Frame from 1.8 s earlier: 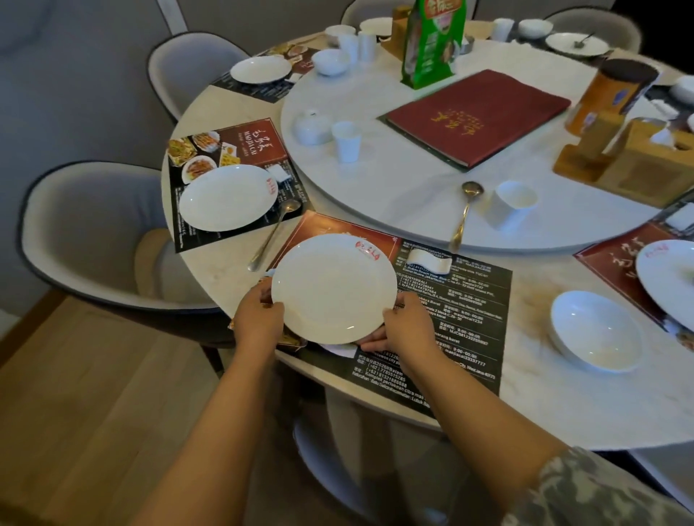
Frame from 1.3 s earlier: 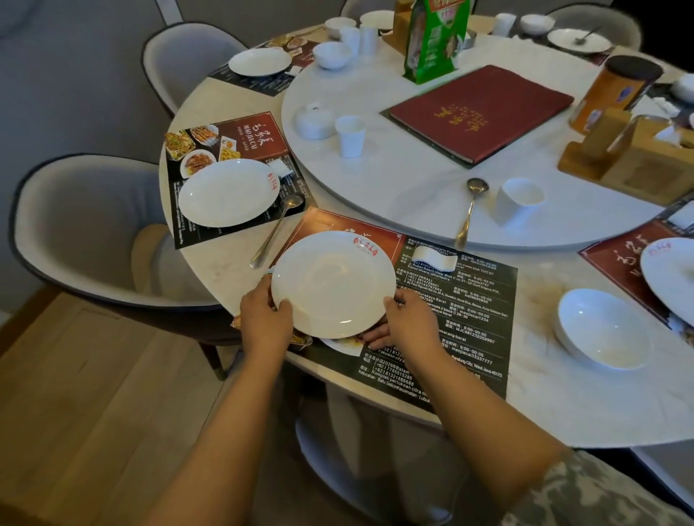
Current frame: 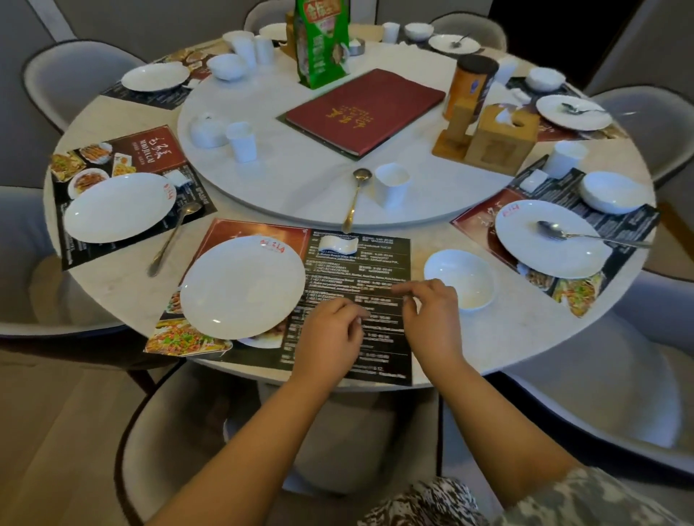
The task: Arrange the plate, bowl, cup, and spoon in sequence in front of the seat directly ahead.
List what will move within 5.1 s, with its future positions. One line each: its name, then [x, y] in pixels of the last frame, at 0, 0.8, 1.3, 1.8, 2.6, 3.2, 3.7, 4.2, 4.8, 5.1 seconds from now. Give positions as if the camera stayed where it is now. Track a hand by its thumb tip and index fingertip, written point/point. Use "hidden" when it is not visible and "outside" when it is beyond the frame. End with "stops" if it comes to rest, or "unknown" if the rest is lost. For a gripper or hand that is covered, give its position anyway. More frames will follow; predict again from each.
small white bowl: [461, 280] [442, 278] [353, 289] [359, 291] stops
small white cup: [391, 184] [391, 184] [391, 184] [391, 184] [388, 181] [391, 231] [389, 236] [398, 238] stops
metal spoon: [356, 196] [356, 196] [356, 196] [356, 196] [356, 196] [356, 196] [356, 196] [356, 196] [359, 180] [316, 200]
left hand: [358, 319]/[368, 310] [420, 290]/[416, 269] [331, 302]/[320, 284] [344, 304]/[321, 288] [372, 188]/[375, 171] [362, 227]/[378, 216] [363, 234]/[374, 226] [308, 205]/[316, 193] [316, 207]/[315, 192] [259, 202]/[264, 191]
right hand: [409, 293]/[396, 284] [451, 294]/[456, 267] [368, 303]/[367, 277] [377, 294]/[373, 272] [380, 189]/[400, 159] [389, 244]/[397, 206] [387, 247]/[392, 209] [349, 198]/[344, 191] [353, 200]/[357, 191] [314, 217]/[309, 208]

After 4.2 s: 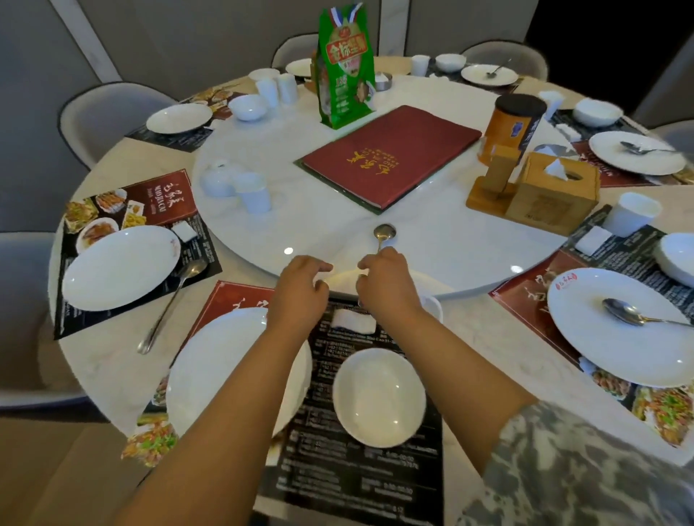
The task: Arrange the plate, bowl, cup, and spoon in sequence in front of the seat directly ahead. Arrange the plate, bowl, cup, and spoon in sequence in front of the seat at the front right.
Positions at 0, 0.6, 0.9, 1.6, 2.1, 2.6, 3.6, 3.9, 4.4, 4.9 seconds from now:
metal spoon: [383, 239] [380, 241] [326, 277] [254, 414] [259, 419] [261, 398] stops
white plate with red lettering: [120, 267] [120, 267] [120, 267] [120, 267] [120, 267] [120, 267] [117, 268] [105, 244] [120, 206] [123, 205]
left hand: [319, 279]/[329, 263] [330, 275]/[330, 254] [262, 278]/[270, 262] [197, 373]/[214, 363] [189, 381]/[207, 376] [139, 366]/[159, 359] [67, 269]/[89, 256] [52, 245]/[75, 230] [73, 208]/[94, 198] [97, 194]/[112, 187]
right hand: [368, 271]/[362, 260] [373, 267]/[378, 255] [324, 302]/[318, 290] [255, 449]/[246, 434] [253, 449]/[250, 437] [179, 425]/[179, 408] [131, 293]/[153, 284] [123, 268]/[137, 260] [139, 228]/[150, 220] [152, 209]/[159, 210]

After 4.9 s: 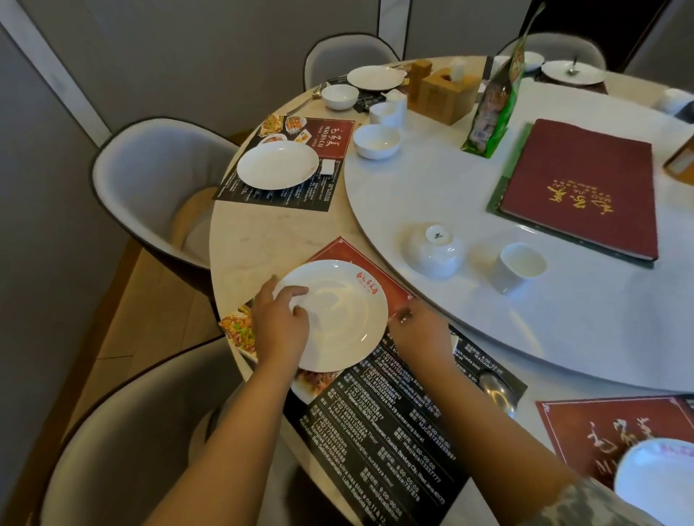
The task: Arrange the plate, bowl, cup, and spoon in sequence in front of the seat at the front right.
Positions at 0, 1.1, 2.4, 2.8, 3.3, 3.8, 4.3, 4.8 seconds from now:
small white bowl: [436, 249] [421, 311] [418, 412] stops
metal spoon: [499, 395] [499, 395] [499, 395] [497, 430] [404, 331] [322, 337] [318, 338] [317, 333]
left hand: [292, 307]/[307, 291] [398, 289]/[400, 274] [393, 394]/[398, 372] [417, 403]/[430, 390] [375, 389]/[384, 419] [297, 365]/[309, 388] [294, 381]/[300, 380] [390, 326]/[403, 307]
right hand: [395, 317]/[395, 314] [428, 315]/[432, 290] [515, 439]/[519, 427] [503, 437]/[500, 439] [410, 359]/[404, 354] [380, 357]/[371, 351] [396, 361]/[382, 358] [460, 349]/[446, 335]

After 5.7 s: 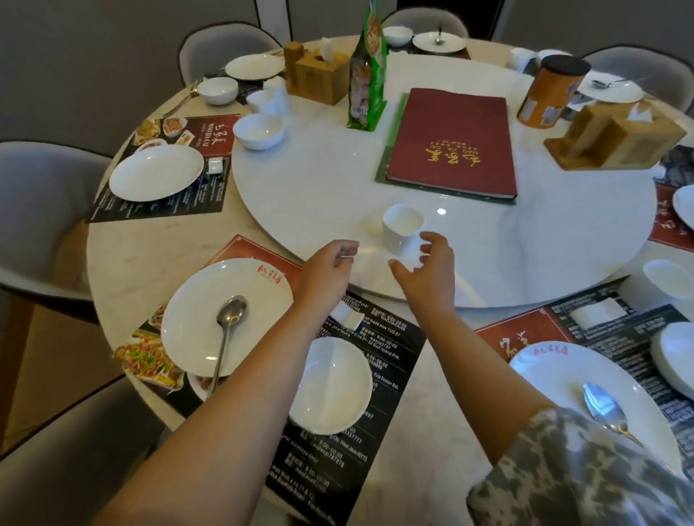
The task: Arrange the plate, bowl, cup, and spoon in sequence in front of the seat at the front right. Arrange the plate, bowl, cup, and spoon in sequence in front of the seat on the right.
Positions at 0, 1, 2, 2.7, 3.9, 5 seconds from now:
small white cup: [402, 229] [401, 325] [398, 333] stops
left hand: [344, 261]/[360, 244] [361, 312]/[388, 309] [216, 368]/[238, 353] [57, 336]/[77, 319] [45, 152]/[57, 148] [74, 108]/[76, 105]
right hand: [390, 262]/[420, 236] [387, 344]/[415, 308] [266, 411]/[274, 383] [94, 371]/[103, 347] [90, 175]/[91, 165] [73, 144]/[78, 135]

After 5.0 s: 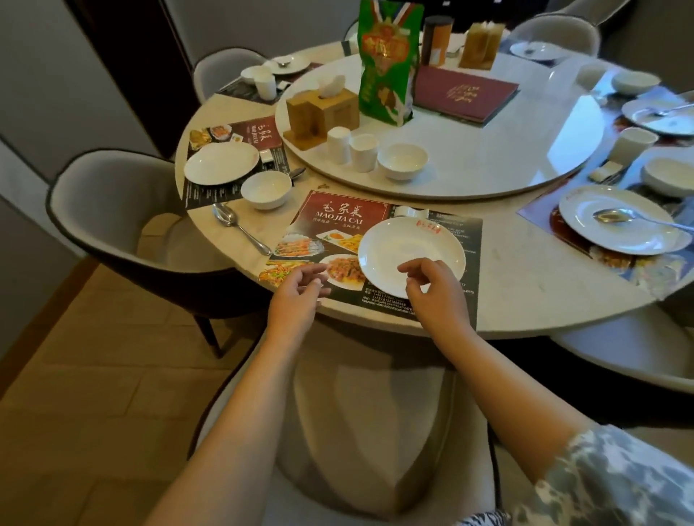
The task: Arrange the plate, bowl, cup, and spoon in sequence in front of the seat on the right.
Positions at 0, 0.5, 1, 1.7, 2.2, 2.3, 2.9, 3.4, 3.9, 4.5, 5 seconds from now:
white plate with red lettering: [412, 256] [412, 256] [412, 256] [412, 256] [406, 257] [398, 255] [337, 242] [332, 246] stops
small white bowl: [402, 161] [402, 161] [402, 161] [402, 161] [402, 161] [402, 161] [402, 161] [402, 161] [403, 160] [409, 193] [417, 242]
left hand: [315, 278]/[326, 266] [274, 257]/[286, 251] [265, 236]/[277, 231] [340, 217]/[349, 213] [369, 234]/[386, 218] [359, 235]/[379, 218] [300, 228]/[313, 209] [335, 163]/[347, 156] [394, 136]/[411, 140] [398, 167]/[417, 168] [402, 215]/[422, 215]
right hand: [410, 277]/[399, 267] [352, 277]/[346, 266] [329, 272]/[324, 261] [380, 253]/[382, 242] [430, 271]/[436, 265] [423, 269]/[427, 262] [365, 249]/[362, 240] [372, 201]/[377, 193] [404, 166]/[421, 165] [416, 211]/[427, 202] [434, 259]/[446, 255]

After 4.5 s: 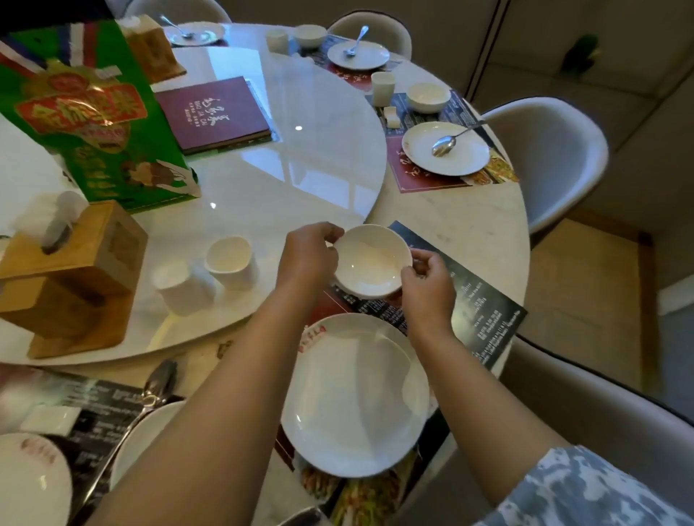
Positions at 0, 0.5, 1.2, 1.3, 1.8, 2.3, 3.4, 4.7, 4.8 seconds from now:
small white bowl: [371, 261] [425, 295] stops
small white cup: [232, 262] [232, 262] [232, 262] [232, 262] [233, 260] [307, 233] [389, 230] [389, 334] [389, 334]
left hand: [324, 246]/[341, 229] [381, 286]/[393, 268] [307, 291]/[321, 268] [272, 286]/[284, 261] [206, 263]/[194, 226] [281, 229]/[281, 198] [352, 240]/[363, 222] outside outside
right hand: [407, 272]/[406, 254] [466, 295]/[460, 280] [376, 305]/[371, 282] [337, 304]/[331, 283] [225, 280]/[245, 229] [294, 250]/[321, 213] [383, 248]/[407, 213] outside outside

